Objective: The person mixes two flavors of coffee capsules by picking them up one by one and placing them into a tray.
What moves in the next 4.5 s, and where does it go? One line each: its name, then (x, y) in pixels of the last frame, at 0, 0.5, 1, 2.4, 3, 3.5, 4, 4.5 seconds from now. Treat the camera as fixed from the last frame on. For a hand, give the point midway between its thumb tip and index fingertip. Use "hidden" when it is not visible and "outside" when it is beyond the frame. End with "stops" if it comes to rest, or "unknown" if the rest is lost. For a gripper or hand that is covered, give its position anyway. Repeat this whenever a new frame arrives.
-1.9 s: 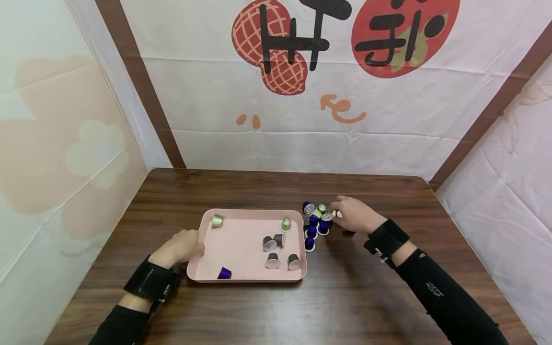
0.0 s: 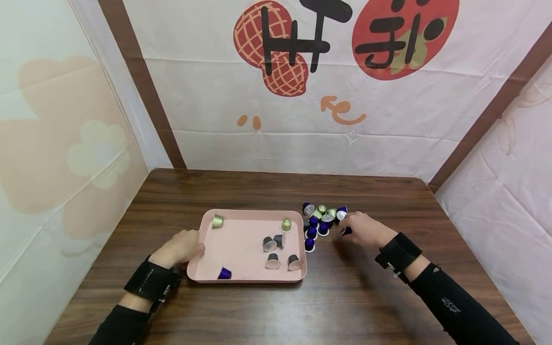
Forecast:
blue coffee capsule: (346, 231) (328, 228) (291, 229) (269, 269) stops
right hand: (330, 235) (311, 231) (274, 234) (277, 220) (324, 214) (326, 216) (327, 222) (330, 225)

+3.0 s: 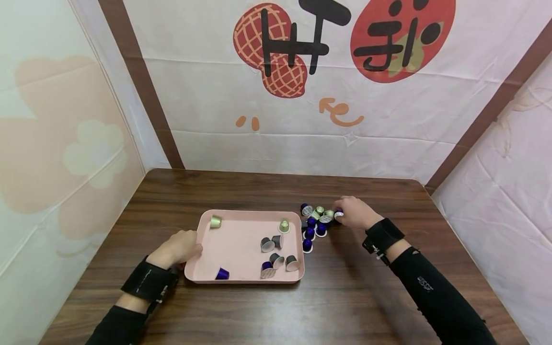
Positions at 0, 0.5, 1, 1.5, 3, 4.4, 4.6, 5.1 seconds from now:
blue coffee capsule: (338, 217) (338, 217) (338, 220) (341, 223) (282, 225) (258, 261) stops
right hand: (322, 214) (324, 217) (325, 223) (328, 226) (267, 229) (250, 234) (268, 225) (315, 209)

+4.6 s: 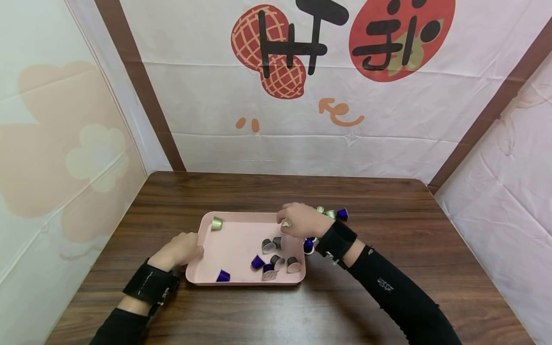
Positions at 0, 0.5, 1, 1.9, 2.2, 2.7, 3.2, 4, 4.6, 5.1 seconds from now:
blue coffee capsule: (342, 215) (341, 214) (340, 214) (339, 217) (342, 217) (323, 214) (289, 221) (250, 240) (228, 256) (228, 256)
right hand: (269, 227) (316, 210) (326, 212) (327, 220) (328, 219) (307, 216) (274, 225) (236, 243) (240, 240) (287, 217)

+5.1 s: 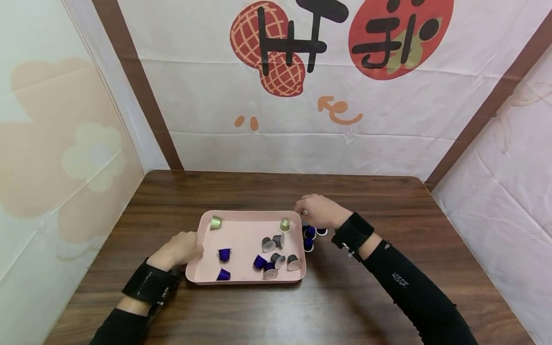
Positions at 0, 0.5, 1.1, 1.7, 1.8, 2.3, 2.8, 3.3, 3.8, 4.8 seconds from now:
blue coffee capsule: (326, 220) (326, 220) (327, 225) (329, 226) (330, 226) (328, 220) (310, 219) (285, 225) (264, 238) (237, 260)
right hand: (286, 215) (314, 217) (314, 225) (317, 230) (317, 229) (314, 223) (295, 221) (270, 227) (250, 240) (242, 246)

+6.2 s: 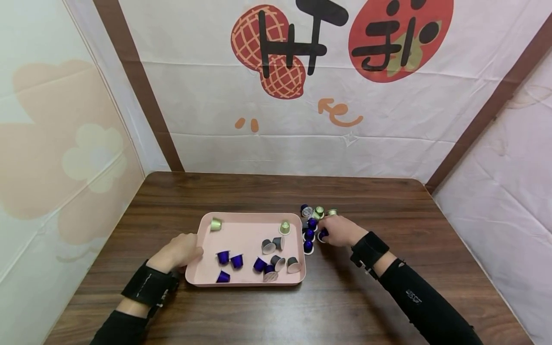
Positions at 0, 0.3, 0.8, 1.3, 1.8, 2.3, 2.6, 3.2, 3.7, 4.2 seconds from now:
blue coffee capsule: (323, 234) (325, 236) (326, 235) (317, 228) (290, 229) (269, 234) (257, 241) (245, 243) stops
right hand: (309, 236) (309, 238) (311, 236) (302, 231) (276, 232) (255, 237) (246, 243) (243, 240) (278, 224) (296, 238)

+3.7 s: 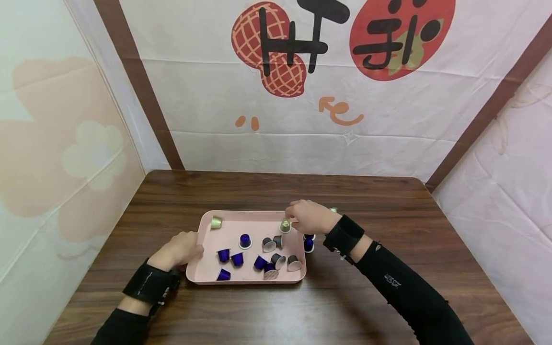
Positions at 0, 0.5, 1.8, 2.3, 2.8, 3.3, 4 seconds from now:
blue coffee capsule: (309, 245) (309, 245) (316, 244) (309, 228) (288, 220) (274, 221) (263, 225)
right hand: (278, 223) (296, 237) (301, 248) (294, 231) (274, 224) (260, 225) (260, 223)

